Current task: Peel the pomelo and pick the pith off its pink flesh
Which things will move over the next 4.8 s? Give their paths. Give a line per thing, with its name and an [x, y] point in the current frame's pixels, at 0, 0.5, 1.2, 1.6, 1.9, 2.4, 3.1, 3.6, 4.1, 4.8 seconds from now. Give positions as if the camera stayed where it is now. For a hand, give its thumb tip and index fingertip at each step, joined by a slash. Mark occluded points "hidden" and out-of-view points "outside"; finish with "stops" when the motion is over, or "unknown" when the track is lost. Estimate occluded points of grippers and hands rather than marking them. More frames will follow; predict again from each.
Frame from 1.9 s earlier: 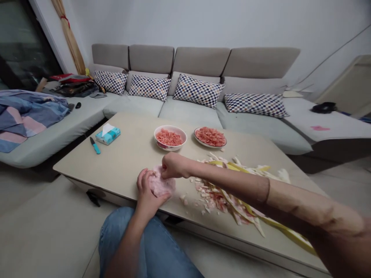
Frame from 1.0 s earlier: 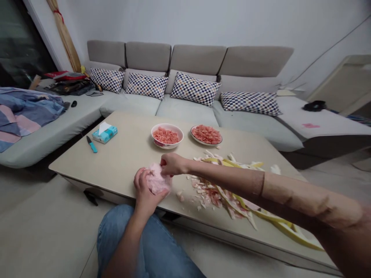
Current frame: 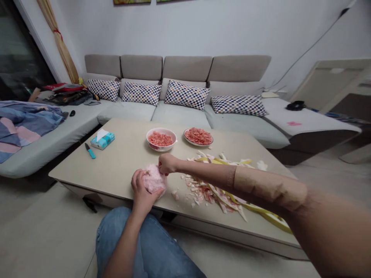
left hand: [158, 188]/[144, 172] [157, 188]/[142, 172] [155, 189]/[142, 170] [155, 187]/[141, 169] [156, 176]/[144, 166] [153, 176]/[148, 164] stops
right hand: [163, 173]/[162, 175] [162, 176]/[164, 178] [171, 175]/[169, 177] [216, 165]/[210, 163] [226, 165]/[219, 160] [168, 180]/[166, 177] [168, 176]/[168, 175] [166, 180]/[167, 183] [168, 179]/[171, 183] [168, 183]/[169, 186]

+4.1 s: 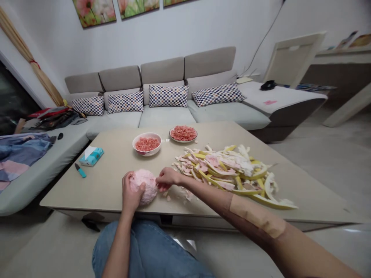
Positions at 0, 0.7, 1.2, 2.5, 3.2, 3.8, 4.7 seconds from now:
right hand: [155, 183]/[157, 187] [157, 186]/[157, 189] [166, 184]/[166, 188] [154, 188]/[156, 192] [152, 188]/[153, 191] [154, 186]/[153, 189] [154, 184]/[151, 185]

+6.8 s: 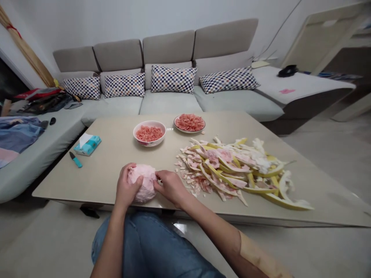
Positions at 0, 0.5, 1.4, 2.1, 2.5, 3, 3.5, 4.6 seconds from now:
right hand: [155, 181]/[155, 181] [155, 179]/[155, 179] [155, 175]/[152, 174] [167, 166]/[163, 170] [187, 159]/[182, 159] [162, 184]/[161, 176] [156, 179]/[154, 177] [161, 167]/[158, 167]

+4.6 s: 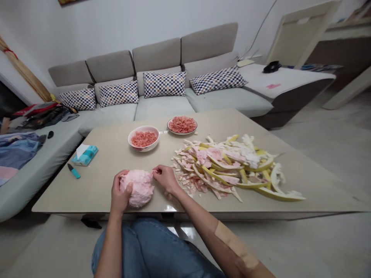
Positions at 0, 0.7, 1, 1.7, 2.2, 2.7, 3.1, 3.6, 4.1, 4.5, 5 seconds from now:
peeled pink pomelo: [138, 188] [137, 189] [138, 189] [138, 184] [136, 182] stops
left hand: [132, 181]/[127, 173] [131, 182]/[128, 174] [135, 181]/[129, 169] [143, 177]/[132, 166] [137, 176]/[126, 165] [135, 176]/[125, 165] [141, 178]/[134, 166] [138, 178]/[130, 166] [136, 178]/[128, 166] stops
right hand: [156, 171]/[153, 171] [176, 164]/[172, 158] [152, 179]/[147, 178] [153, 184]/[153, 186] [158, 180]/[154, 180] [149, 182]/[149, 178] [152, 182]/[151, 181] [151, 179]/[150, 180] [156, 172]/[154, 174] [173, 165]/[168, 163] [187, 162]/[181, 156]

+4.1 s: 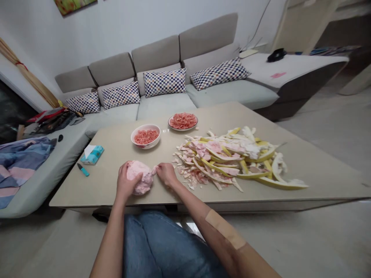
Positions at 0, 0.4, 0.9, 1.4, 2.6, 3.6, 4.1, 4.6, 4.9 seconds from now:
right hand: [159, 168]/[157, 170] [173, 159]/[169, 158] [185, 155]/[180, 151] [149, 176]/[147, 175] [151, 174]/[148, 171] [151, 174]/[150, 177] [149, 171]/[147, 168] [151, 168]/[151, 171] [150, 169]/[149, 169]

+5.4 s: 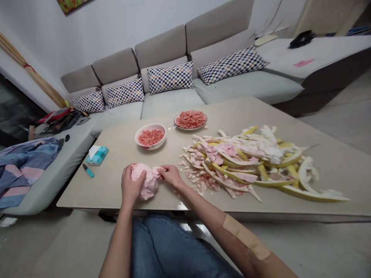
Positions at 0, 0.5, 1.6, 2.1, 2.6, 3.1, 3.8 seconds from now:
right hand: [158, 169]/[155, 172] [179, 155]/[176, 155] [156, 187]/[154, 185] [159, 183]/[158, 185] [158, 183]/[155, 182] [158, 187]/[154, 186] [158, 185]/[156, 184]

